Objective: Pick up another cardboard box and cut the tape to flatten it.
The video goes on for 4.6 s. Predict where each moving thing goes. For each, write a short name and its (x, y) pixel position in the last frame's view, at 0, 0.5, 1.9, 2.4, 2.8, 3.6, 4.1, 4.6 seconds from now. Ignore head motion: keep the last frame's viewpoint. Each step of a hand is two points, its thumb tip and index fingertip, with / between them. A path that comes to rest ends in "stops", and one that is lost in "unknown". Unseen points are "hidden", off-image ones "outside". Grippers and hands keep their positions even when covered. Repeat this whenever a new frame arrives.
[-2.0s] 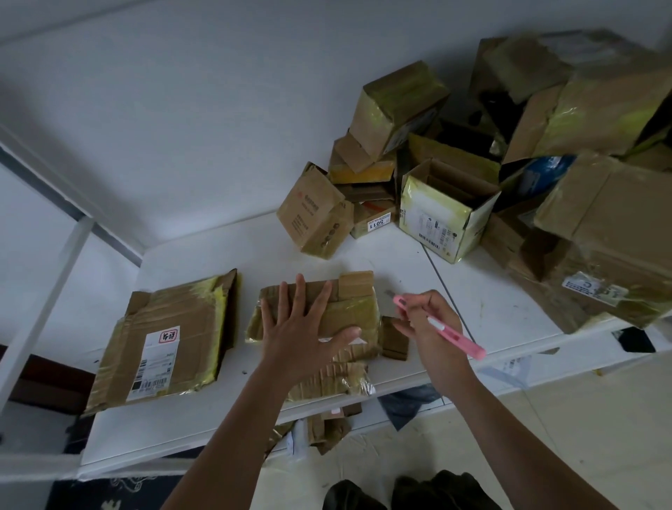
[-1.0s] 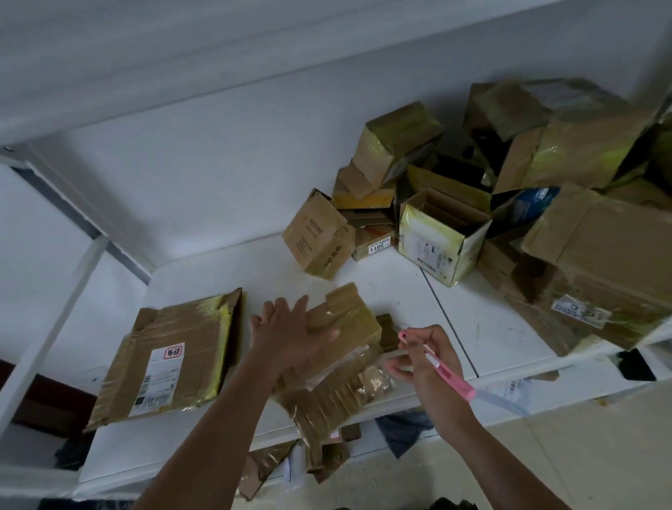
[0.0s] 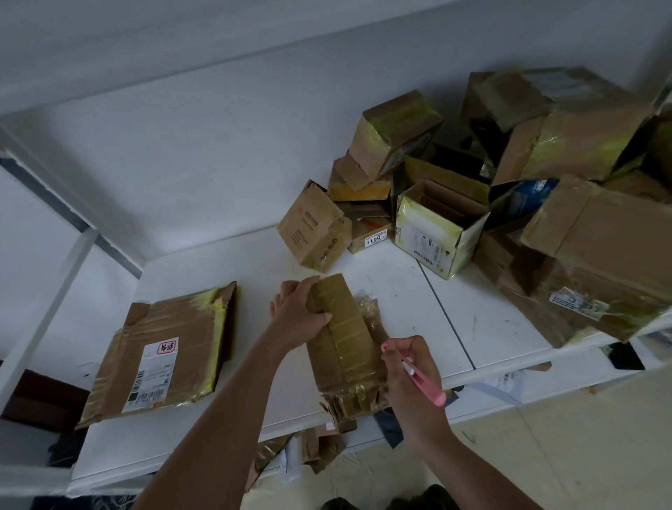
pink utility knife: (415, 374) (411, 335) (391, 337) (410, 354) (392, 347) (420, 334) stops
crumpled taped cardboard box: (343, 347) (320, 348) (303, 338) (303, 337) (302, 337) (312, 351) (311, 362) (324, 359)
left hand: (327, 312)/(318, 276) (299, 319)/(263, 315) (307, 310)/(304, 295) (305, 307)/(306, 292) (307, 308)/(305, 292) (313, 304)/(283, 321) (294, 329)/(289, 334) (306, 321)/(302, 328)
right hand: (389, 343)/(385, 347) (392, 307)/(391, 310) (365, 320)/(366, 325) (375, 337)/(374, 341) (363, 331)/(364, 337) (386, 325)/(383, 300) (310, 337)/(319, 299) (335, 329)/(338, 299)

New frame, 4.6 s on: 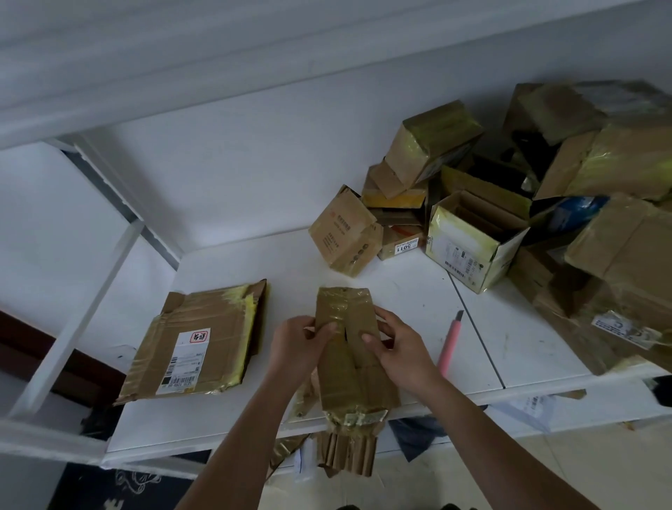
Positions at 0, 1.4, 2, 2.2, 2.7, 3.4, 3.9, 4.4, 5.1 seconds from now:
pink utility knife: (449, 348) (449, 348) (449, 348) (449, 348) (449, 348) (449, 348) (449, 348) (450, 357) (374, 322)
crumpled taped cardboard box: (351, 363) (356, 335) (351, 317) (343, 322) (328, 336) (353, 316) (352, 314) (355, 311) (344, 309)
left hand: (335, 323)/(331, 330) (334, 321)/(353, 310) (317, 304)/(347, 288) (300, 303)/(327, 298) (344, 360)/(316, 324) (310, 340)/(308, 320) (309, 326)/(313, 326) (307, 325)/(311, 325) (303, 330)/(302, 330)
right hand: (363, 334)/(367, 304) (373, 322)/(387, 283) (360, 315)/(384, 264) (359, 328)/(376, 269) (359, 334)/(363, 307) (379, 336)/(380, 331) (379, 332)/(380, 326) (436, 368)/(440, 361) (352, 310)/(354, 307)

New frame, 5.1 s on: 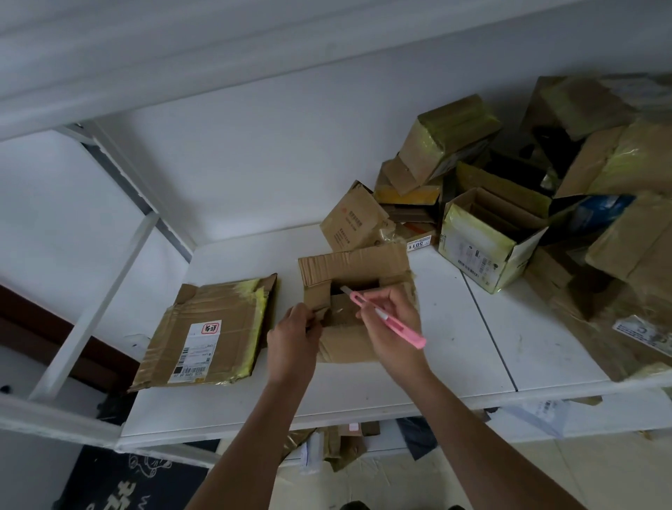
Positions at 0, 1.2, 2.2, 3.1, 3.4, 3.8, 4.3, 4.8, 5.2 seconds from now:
pink utility knife: (386, 319) (460, 340) (472, 349) (472, 349) (472, 349) (472, 349) (472, 349) (459, 351) (453, 321)
crumpled taped cardboard box: (355, 305) (359, 304) (348, 298) (350, 286) (348, 305) (351, 323) (358, 329) (363, 332) (363, 329)
left hand: (313, 325)/(312, 325) (295, 315)/(291, 303) (297, 305)/(296, 270) (328, 297)/(291, 250) (314, 296)/(321, 274) (312, 296)/(325, 291) (332, 313)/(348, 289) (338, 326)/(349, 298) (335, 315)/(340, 296)
right hand: (363, 306)/(365, 303) (473, 347)/(462, 320) (410, 312)/(407, 311) (387, 285)/(385, 265) (378, 298)/(373, 279) (370, 308)/(361, 295) (389, 300)/(376, 302) (446, 351)/(451, 340) (451, 320)/(454, 314)

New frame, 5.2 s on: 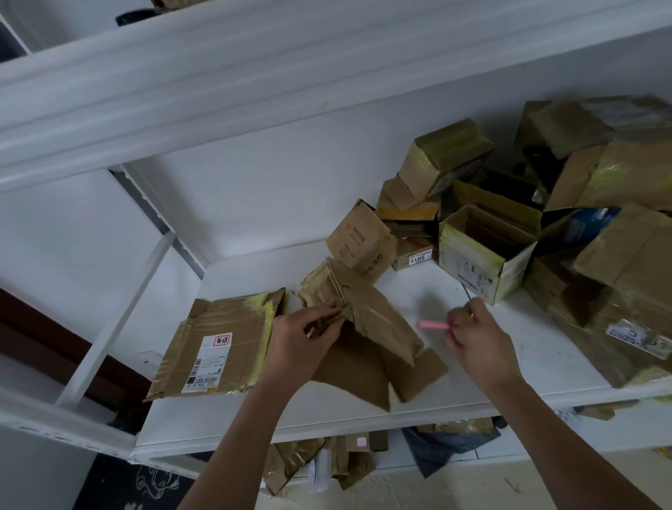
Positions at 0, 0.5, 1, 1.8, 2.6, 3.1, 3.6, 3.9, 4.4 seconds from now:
pink utility knife: (449, 326) (393, 333) (377, 373) (372, 383) (378, 382) (471, 336) (492, 352) stops
crumpled taped cardboard box: (365, 334) (366, 344) (367, 343) (366, 344) (367, 345) (373, 345) (374, 347) (371, 348) (348, 331)
left hand: (339, 322)/(343, 303) (334, 387)/(338, 369) (325, 402)/(334, 391) (325, 397)/(333, 391) (319, 398)/(330, 395) (340, 405)/(348, 380) (352, 396)/(345, 376) (339, 373)/(320, 350) (311, 347)/(303, 339)
right hand: (450, 327)/(453, 322) (377, 336)/(380, 331) (364, 368)/(369, 375) (358, 372)/(362, 383) (363, 371)/(363, 383) (456, 328)/(456, 323) (442, 346)/(437, 311) (391, 370)/(395, 343) (399, 348)/(422, 325)

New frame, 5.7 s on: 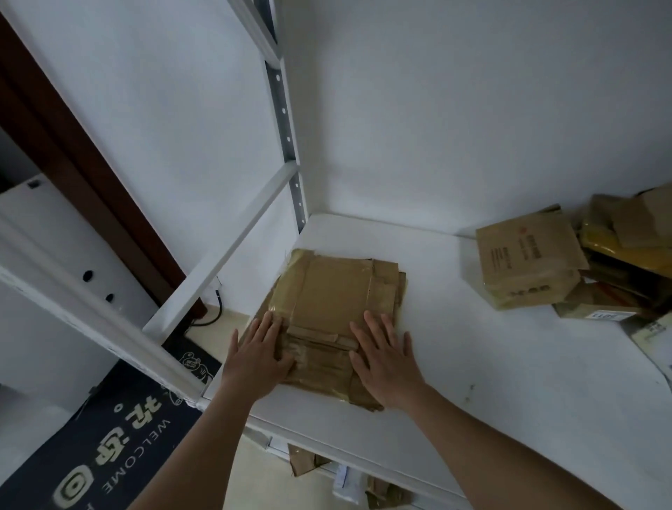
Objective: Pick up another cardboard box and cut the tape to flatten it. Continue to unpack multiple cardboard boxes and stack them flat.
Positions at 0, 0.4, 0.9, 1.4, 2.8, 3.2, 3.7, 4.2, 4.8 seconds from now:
pink utility knife: outside outside outside outside (654, 414) (648, 436) (625, 445) outside outside
small brown box with red print: (529, 259) (529, 259) (522, 262) (505, 377) (555, 449) (554, 449) (549, 446) (556, 446) (587, 458)
left hand: (289, 348)/(274, 311) (295, 321)/(288, 300) (380, 345)/(363, 321) (476, 333)/(467, 330) (580, 451)/(528, 379) (564, 433)/(531, 383) (559, 434)/(533, 384) (564, 435)/(536, 382) (603, 453)/(567, 373)
right hand: (351, 350)/(353, 321) (424, 311)/(424, 279) (527, 265)/(557, 261) (579, 423)/(558, 424) (637, 397)/(618, 382) (597, 407)/(612, 411) (585, 412)/(601, 425) outside outside

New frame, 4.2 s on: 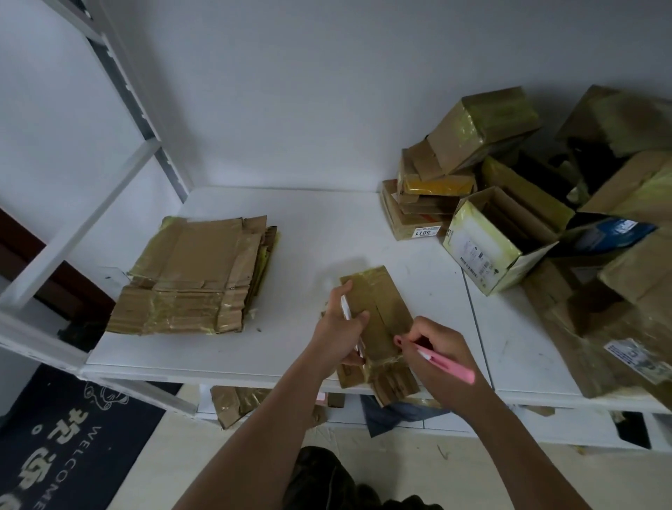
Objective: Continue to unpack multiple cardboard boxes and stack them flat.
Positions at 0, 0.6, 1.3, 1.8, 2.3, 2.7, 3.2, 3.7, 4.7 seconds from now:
pink utility knife: (434, 359) (484, 398) (483, 346) (461, 342) (457, 342) (460, 365) (467, 317) (466, 343) (481, 346)
small brown box with red print: (376, 326) (399, 328) (371, 324) (371, 323) (373, 323) (374, 323) (379, 326) (381, 317) (402, 340)
left hand: (364, 311)/(349, 281) (387, 315)/(371, 271) (376, 309)/(371, 277) (380, 322)/(371, 277) (380, 321)/(370, 276) (378, 321)/(368, 275) (380, 318)/(376, 285) (382, 303)/(359, 276) (396, 337)/(408, 299)
right hand: (403, 339)/(412, 350) (445, 369)/(451, 377) (467, 320)/(460, 323) (439, 312)/(437, 317) (437, 318)/(435, 321) (433, 343)/(439, 347) (448, 292)/(447, 293) (455, 319)/(457, 317) (458, 319)/(456, 322)

